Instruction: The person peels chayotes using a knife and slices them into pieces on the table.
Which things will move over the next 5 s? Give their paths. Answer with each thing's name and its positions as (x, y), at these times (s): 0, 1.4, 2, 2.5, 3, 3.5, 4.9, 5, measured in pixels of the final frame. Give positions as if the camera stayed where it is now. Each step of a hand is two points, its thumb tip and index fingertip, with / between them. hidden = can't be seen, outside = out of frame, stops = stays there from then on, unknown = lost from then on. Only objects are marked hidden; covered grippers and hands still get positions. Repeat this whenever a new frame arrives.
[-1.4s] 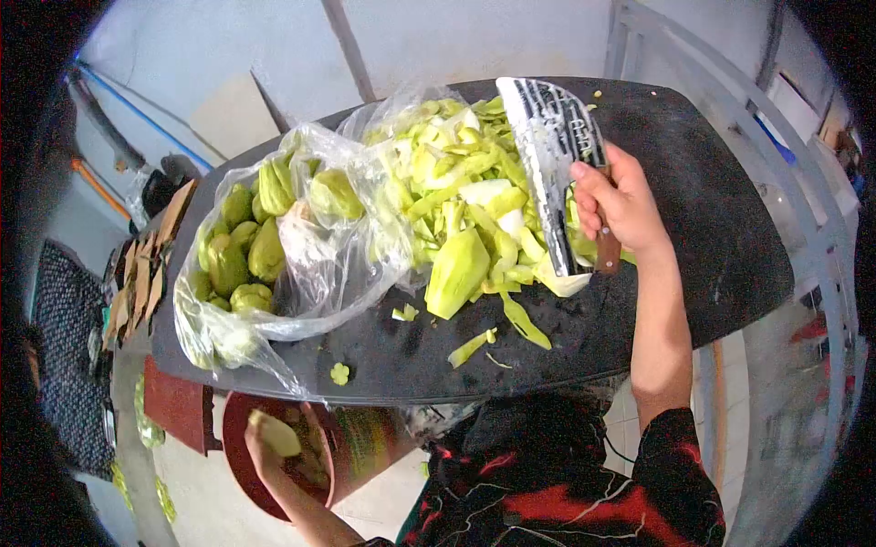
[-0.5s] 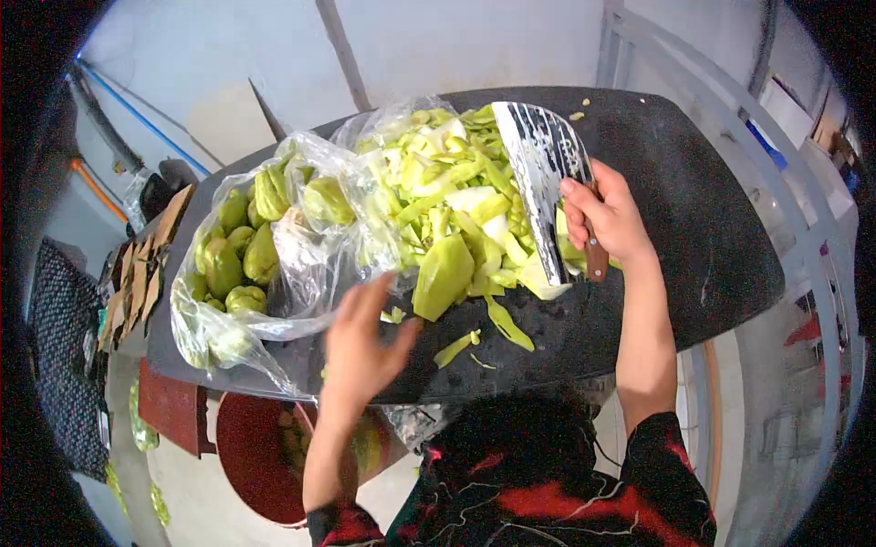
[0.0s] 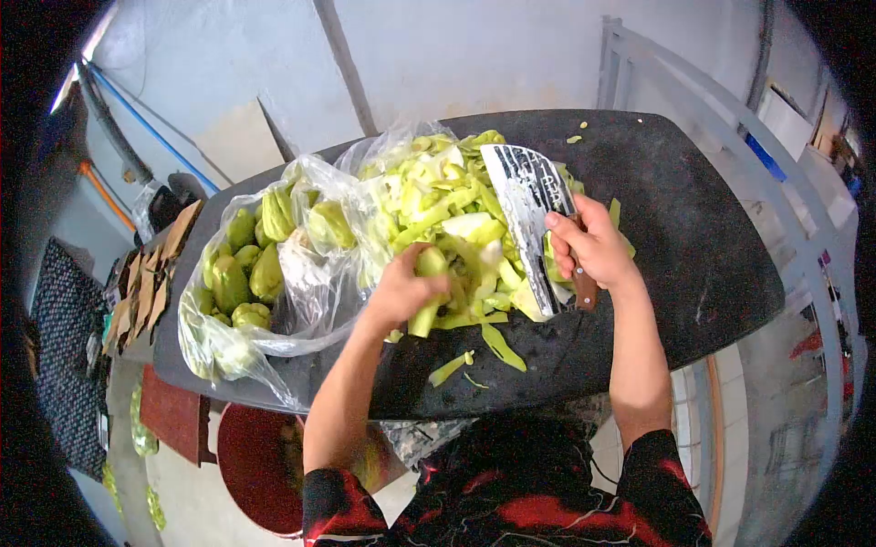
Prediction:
cleaver with wooden handle: (534, 215) (478, 261) (473, 263) (480, 235) (475, 243) (469, 229) (372, 288) (367, 289)
peeled chayote half: (428, 287) (384, 228) (378, 231) (433, 253) (429, 252) (371, 239) (349, 245) (348, 245)
left hand: (446, 285)/(426, 248) (341, 208)/(380, 186) (332, 214)/(375, 186) (396, 229)/(430, 214) (392, 219)/(439, 205) (315, 235)/(342, 200) (293, 258)/(316, 218) (295, 257)/(319, 218)
right hand: (549, 216)/(553, 224) (486, 254)/(500, 272) (487, 259)/(499, 275) (487, 238)/(490, 246) (483, 231)/(492, 247) (486, 253)/(504, 254) (413, 314)/(409, 305) (411, 315)/(407, 305)

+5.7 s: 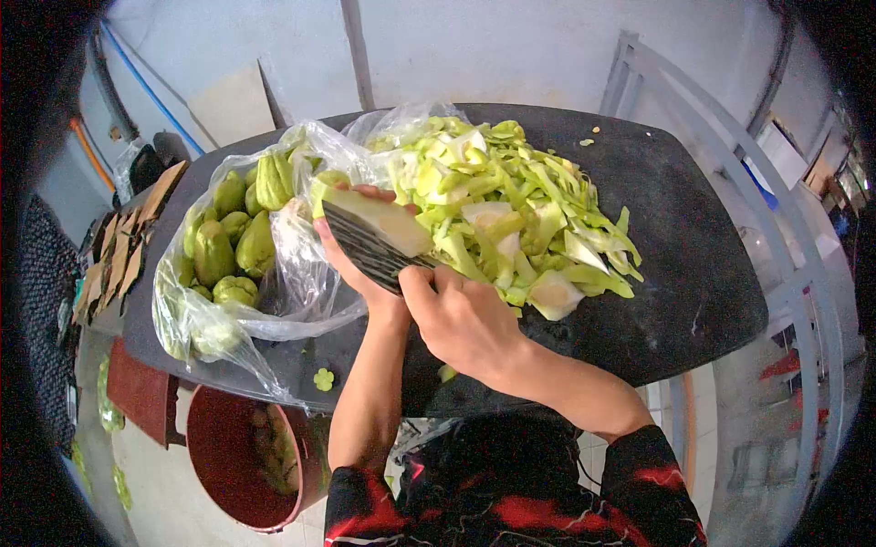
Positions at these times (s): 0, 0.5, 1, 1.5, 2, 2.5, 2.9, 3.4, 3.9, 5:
cleaver with wooden handle: (381, 254) (370, 240) (409, 205) (463, 214) (463, 204) (476, 233) (475, 241) (475, 244) (466, 253) (468, 231)
peeled chayote half: (376, 219) (392, 220) (387, 208) (407, 210) (415, 215) (384, 218) (384, 222) (386, 223) (399, 229) (390, 202)
left hand: (312, 224)/(349, 187) (343, 214)/(370, 186) (398, 206)/(380, 176) (417, 215)/(388, 174) (417, 222)/(390, 170) (346, 203)/(368, 167) (342, 204)/(367, 164) (340, 202)/(367, 164) (359, 206)/(382, 165) (398, 188)/(371, 166)
right hand: (425, 298)/(427, 285) (422, 285)/(421, 270) (433, 240)/(444, 231) (474, 216)/(478, 219) (484, 216)/(490, 201) (490, 223)/(502, 242) (486, 231)/(499, 242) (491, 231)/(501, 245) (469, 238)/(479, 249) (476, 208)/(482, 224)

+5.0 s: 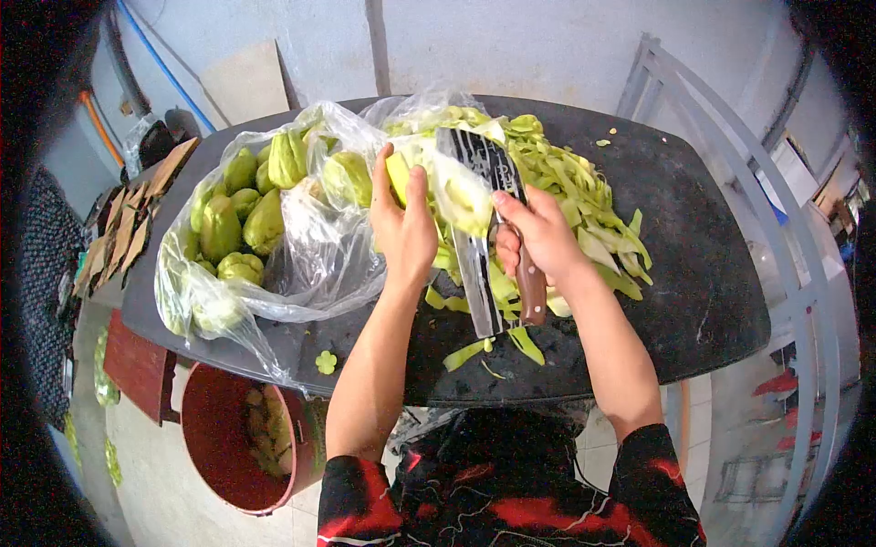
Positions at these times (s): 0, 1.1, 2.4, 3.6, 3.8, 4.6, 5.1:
cleaver with wooden handle: (486, 219) (557, 176) (527, 175) (539, 205) (542, 208) (531, 207) (564, 141)
peeled chayote half: (408, 185) (407, 216) hidden hidden hidden hidden hidden
whole green chayote: (219, 228) (219, 228) (216, 228) (220, 231) (222, 231) (263, 156) (490, 205)
left hand: (417, 171)/(391, 148) (367, 180)/(406, 166) (217, 238)/(207, 202) (231, 231)/(224, 206) (232, 232)/(223, 209) (219, 162)/(247, 155) (448, 177)/(493, 186)
right hand: (496, 196)/(500, 213) (555, 188)/(564, 185) (546, 228)/(544, 175) (559, 263)/(558, 216) (562, 265)/(560, 218) (549, 260)/(547, 214) (545, 215)/(571, 154)

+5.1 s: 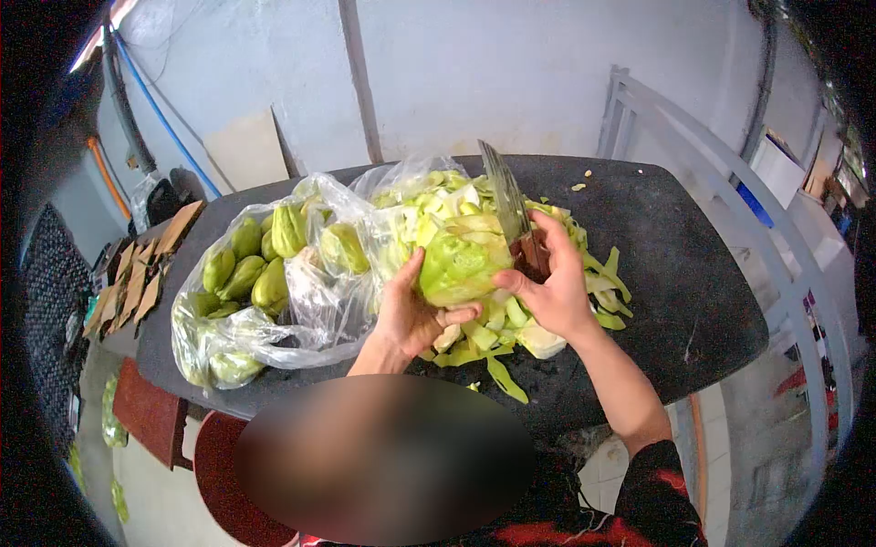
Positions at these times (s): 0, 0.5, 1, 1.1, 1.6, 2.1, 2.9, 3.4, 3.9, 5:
cleaver with wooden handle: (509, 205) (461, 222) (418, 308) (419, 308) (433, 317) (425, 327) (506, 241) (509, 251) (519, 232) (446, 321)
whole green chayote: (463, 265) (429, 259) (413, 262) (413, 263) (424, 269) (436, 278) (425, 277) (426, 279) (410, 273) (407, 278)
left hand: (419, 247)/(461, 249) (451, 291)/(422, 232) (426, 271)/(394, 237) (423, 272)/(393, 240) (434, 280)/(398, 239) (444, 288)/(421, 250) (449, 307)/(413, 247) (447, 315)/(414, 245) (431, 301)/(398, 248) (379, 271)/(408, 256)
right hand: (496, 272)/(520, 215) (476, 271)/(492, 232) (459, 316)/(443, 300) (462, 318)/(445, 303) (476, 323)/(459, 307) (470, 330)/(458, 316) (527, 271)/(532, 255) (532, 270)/(525, 247) (546, 261)/(546, 242) (493, 324)/(478, 300)

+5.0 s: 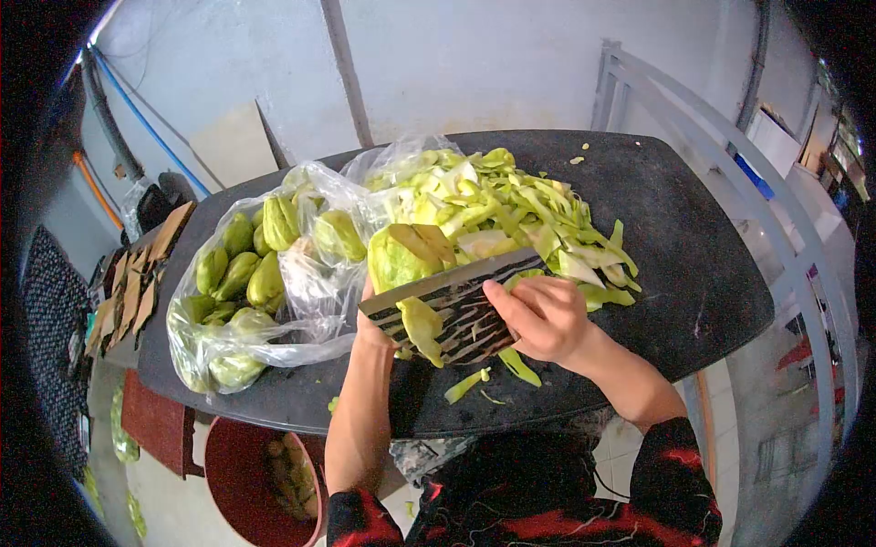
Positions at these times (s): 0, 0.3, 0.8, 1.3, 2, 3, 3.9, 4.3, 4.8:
cleaver with wooden handle: (454, 308) (455, 309) (466, 296) (473, 286) (469, 298) (510, 227) (513, 225) (506, 228) (507, 238)
whole green chayote: (408, 263) (408, 265) (405, 286) (414, 295) (420, 294) (418, 262) (393, 270) (377, 341) (336, 329)
left hand: (377, 258)/(407, 239) (378, 261)/(402, 242) (385, 315)/(407, 247) (389, 312)/(419, 248) (407, 306)/(411, 255) (440, 289)/(391, 229) (430, 301)/(360, 236) (391, 375)/(362, 313) (395, 299)/(404, 243)
right hand: (504, 307)/(488, 283) (509, 315)/(487, 283) (513, 303)/(503, 277) (516, 295)/(505, 273) (506, 305)/(501, 281) (542, 256)/(541, 230) (544, 252)/(544, 227) (543, 257)/(540, 234) (536, 261)/(537, 246)

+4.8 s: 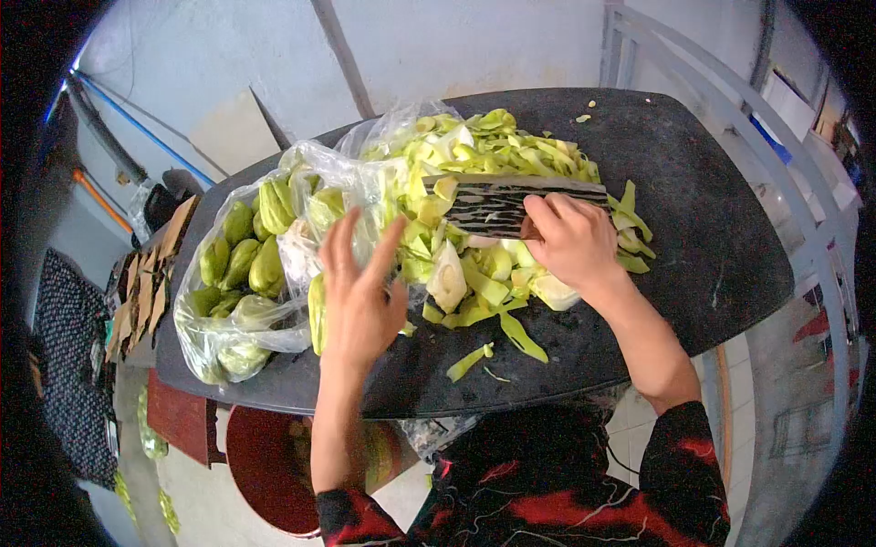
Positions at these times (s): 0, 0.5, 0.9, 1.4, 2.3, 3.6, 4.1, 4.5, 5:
cleaver with wooden handle: (502, 205) (511, 199) (498, 198) (496, 196) (525, 163) (458, 266) (503, 184) (458, 277) (501, 222)
whole green chayote: (323, 315) (323, 315) (354, 296) (355, 274) (451, 231) (440, 218) (438, 238) (435, 226) (422, 245)
left hand: (384, 278)/(386, 219) (379, 237)/(386, 184) (373, 318)/(341, 250) (331, 240)/(343, 226) (411, 258)/(449, 202) (446, 255)/(421, 204) (454, 288)/(426, 199) (444, 250)/(413, 196) (440, 283)/(409, 200)
right hand: (536, 228)/(535, 213) (541, 229)/(547, 206) (536, 224)/(547, 205) (530, 226)/(543, 211) (508, 230)/(546, 195) (516, 267)/(523, 266) (541, 212)/(552, 199) (514, 281)/(531, 278) (534, 230)/(540, 223)

